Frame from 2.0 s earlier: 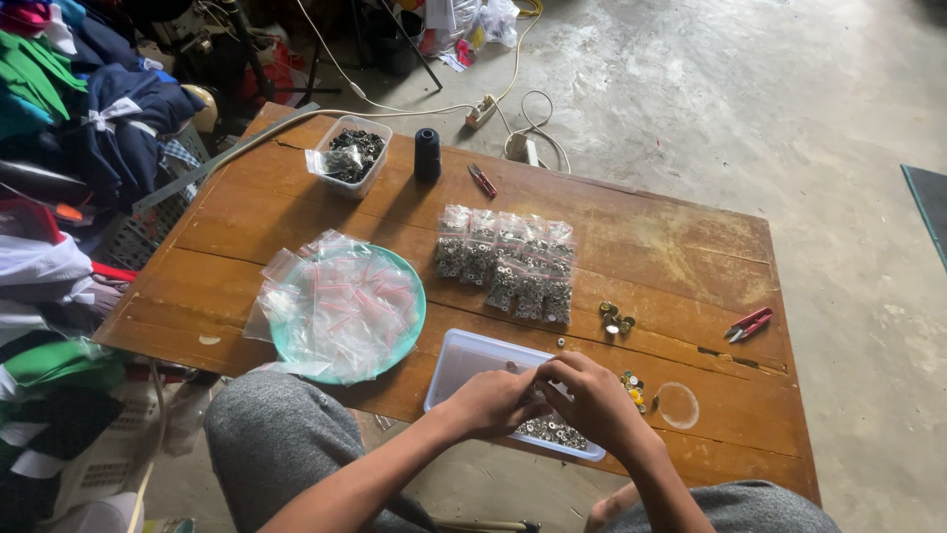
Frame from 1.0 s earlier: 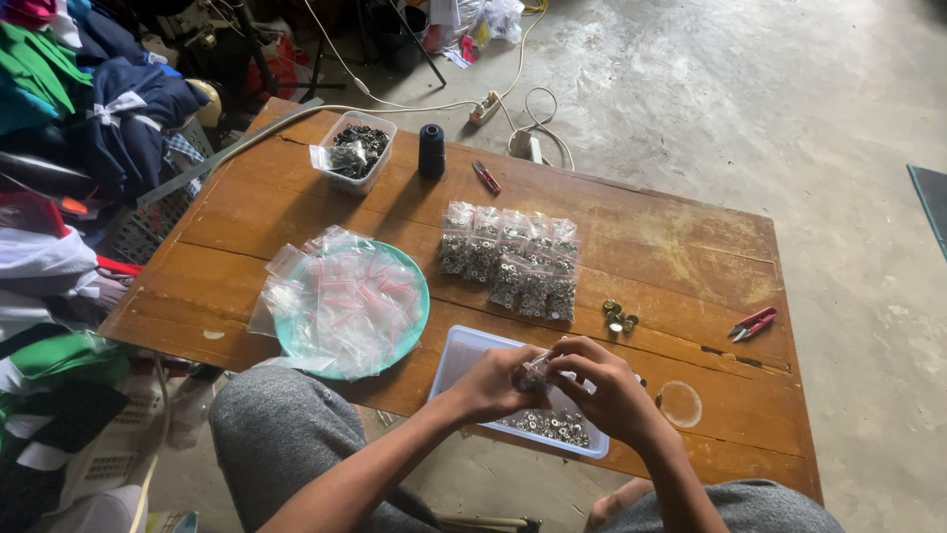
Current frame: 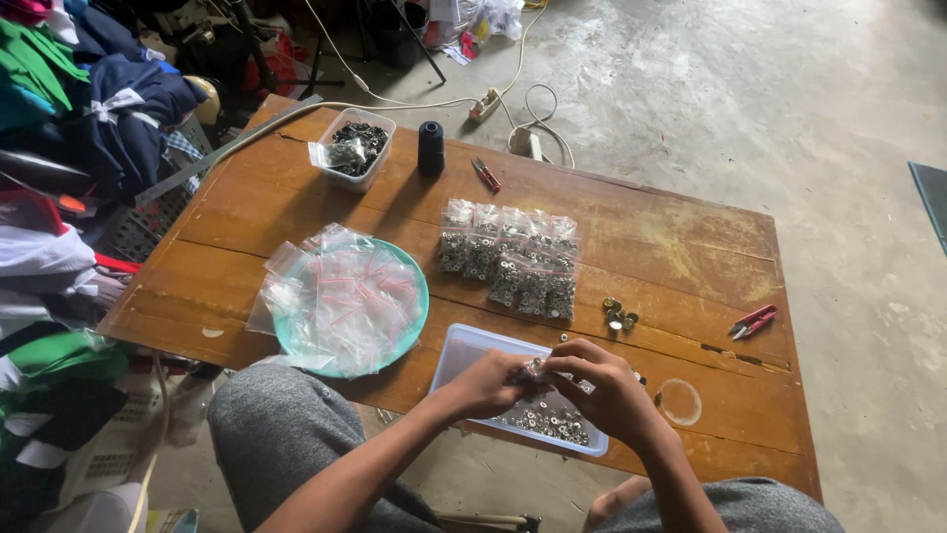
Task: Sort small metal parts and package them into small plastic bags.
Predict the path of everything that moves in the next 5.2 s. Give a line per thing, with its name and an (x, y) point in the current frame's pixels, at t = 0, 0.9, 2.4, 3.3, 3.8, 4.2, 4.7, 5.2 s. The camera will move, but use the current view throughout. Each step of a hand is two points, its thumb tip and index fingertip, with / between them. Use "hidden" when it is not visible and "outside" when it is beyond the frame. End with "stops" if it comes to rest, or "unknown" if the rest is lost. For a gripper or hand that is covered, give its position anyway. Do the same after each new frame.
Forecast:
small clear zip bag of metal parts: (531, 372) (529, 371) (522, 349) (517, 336) (521, 340) (521, 344) (520, 335) (522, 345)
left hand: (545, 391)/(534, 393) (549, 393)/(538, 385) (542, 357)/(531, 352) (533, 343)/(519, 339) (536, 348)/(526, 343) (536, 350)/(529, 340) (532, 344)/(526, 332) (529, 358)/(526, 340)
right hand: (549, 381)/(542, 369) (548, 379)/(542, 363) (518, 449)/(560, 439) (525, 393)/(555, 407) (547, 422)/(551, 426) (535, 385)/(528, 380) (530, 385)/(508, 380) (541, 391)/(531, 379)

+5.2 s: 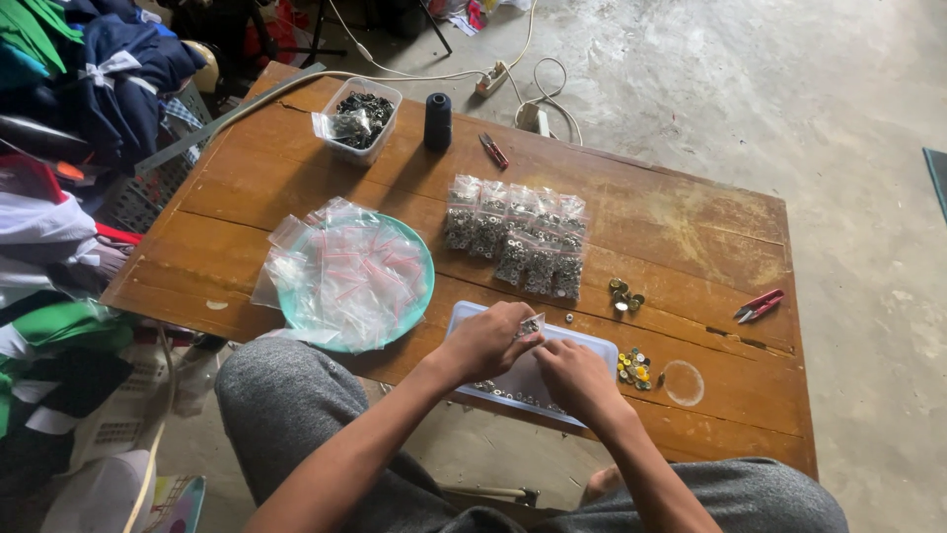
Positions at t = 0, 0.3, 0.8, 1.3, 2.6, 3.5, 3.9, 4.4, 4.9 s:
small clear zip bag of metal parts: (530, 326) (528, 325) (529, 327) (530, 327) (543, 361) (544, 361) (544, 355) (529, 321) (528, 325)
left hand: (537, 339)/(534, 321) (534, 338)/(527, 324) (534, 338)/(526, 323) (533, 338)/(526, 325) (558, 377)/(540, 370) (548, 383)/(549, 370) (554, 377)/(549, 362) (554, 343)/(542, 324) (552, 342)/(537, 328)
right hand: (547, 372)/(537, 360) (534, 374)/(505, 362) (567, 390)/(569, 378) (560, 403)/(559, 390) (562, 360)/(552, 347) (566, 356)/(557, 342) (584, 336)/(572, 324) (517, 386)/(513, 392) (576, 377)/(567, 372)

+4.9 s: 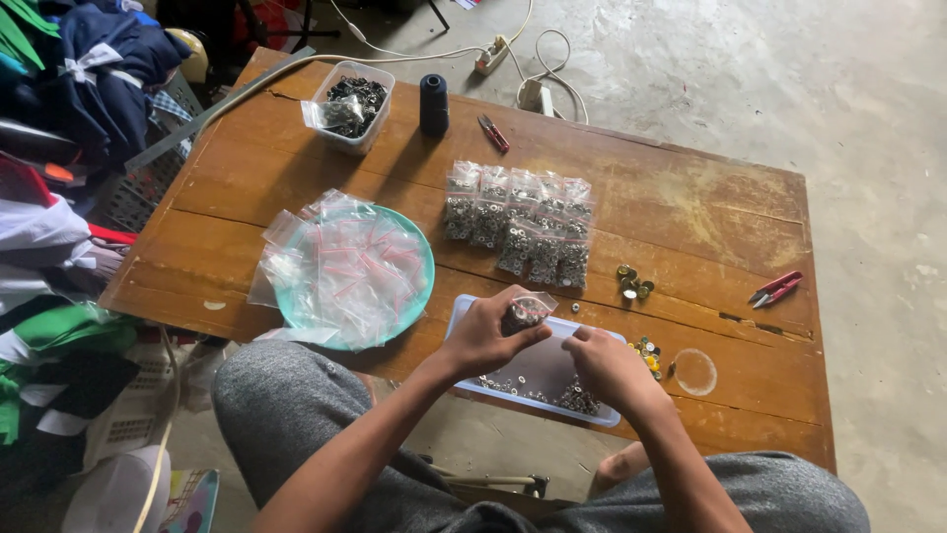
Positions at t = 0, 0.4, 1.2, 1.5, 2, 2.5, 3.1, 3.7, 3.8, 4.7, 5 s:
right hand: (581, 361)/(572, 357) (538, 389)/(563, 398) (528, 415)/(570, 401) (535, 380)/(570, 401) (534, 345)/(561, 381) (528, 358)/(556, 388) (534, 367)/(558, 392) (531, 365)/(554, 392) (525, 364)/(554, 396) (567, 393)/(569, 401) (566, 384)/(568, 394)

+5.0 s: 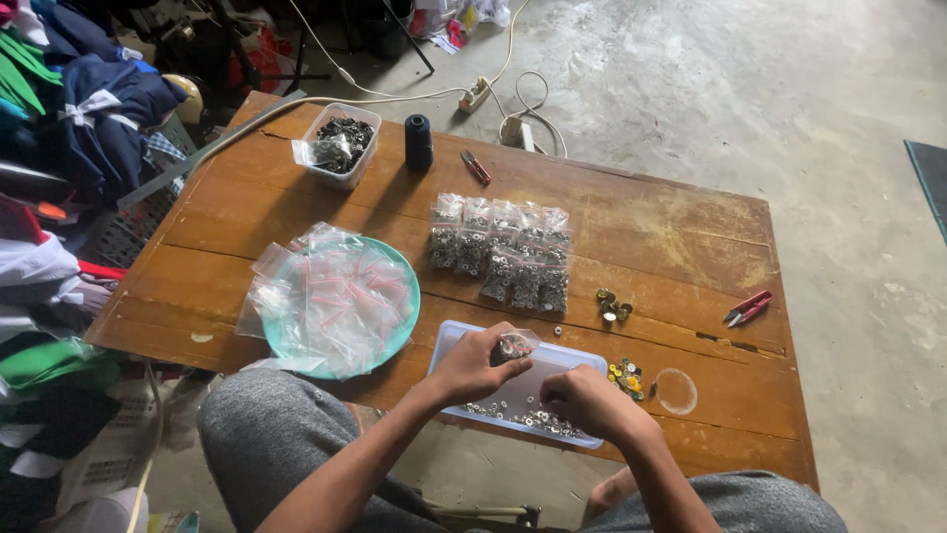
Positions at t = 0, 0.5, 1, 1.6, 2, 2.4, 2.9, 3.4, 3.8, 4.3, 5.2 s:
small clear zip bag of metal parts: (512, 348) (515, 367) (524, 377) (528, 369) (513, 341) (498, 331) (502, 337) (504, 340) (504, 342) stops
left hand: (530, 363)/(523, 349) (530, 381)/(517, 362) (543, 404)/(526, 384) (539, 396)/(534, 376) (537, 360)/(528, 347) (522, 347)/(507, 343) (524, 352)/(509, 348) (525, 357)/(510, 352) (524, 359)/(510, 351) (522, 358)/(510, 352) (528, 365)/(515, 358)
right hand: (553, 406)/(555, 416) (561, 378)/(553, 371) (550, 376)/(536, 364) (556, 363)/(538, 354) (547, 385)/(531, 378) (490, 408)/(484, 422) (488, 415)/(487, 399) (506, 406)/(535, 430) (476, 425)/(471, 413) (479, 425)/(480, 407) (461, 424)/(447, 407)

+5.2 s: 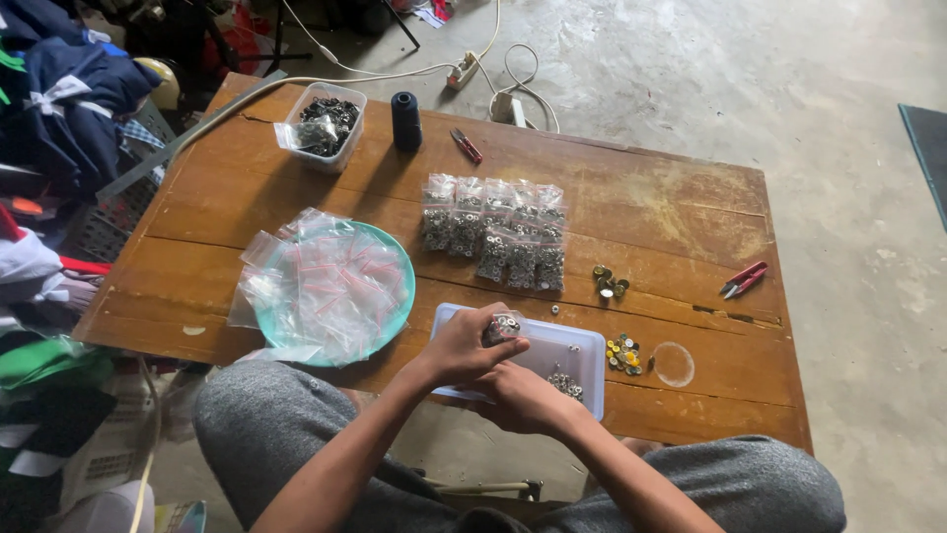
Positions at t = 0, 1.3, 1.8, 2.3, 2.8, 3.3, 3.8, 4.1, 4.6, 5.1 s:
small clear zip bag of metal parts: (502, 327) (499, 327) (500, 325) (478, 330) (508, 350) (496, 341) (517, 359) (534, 374) (530, 367) (532, 364)
left hand: (522, 344)/(508, 338) (523, 343)/(507, 341) (521, 341)/(507, 339) (508, 346)/(486, 344) (534, 350)/(518, 371) (520, 335)/(512, 359) (537, 359)/(514, 365) (545, 376)/(526, 374) (553, 376)/(531, 373) (554, 391)/(547, 366)
right hand: (456, 407)/(442, 390) (522, 415)/(549, 411) (521, 415)/(553, 402) (525, 399)/(557, 396) (548, 364)/(576, 395) (549, 366)/(566, 373) (556, 380)/(548, 375) (558, 367)/(549, 356) (556, 368)/(546, 345) (556, 354)/(541, 348)

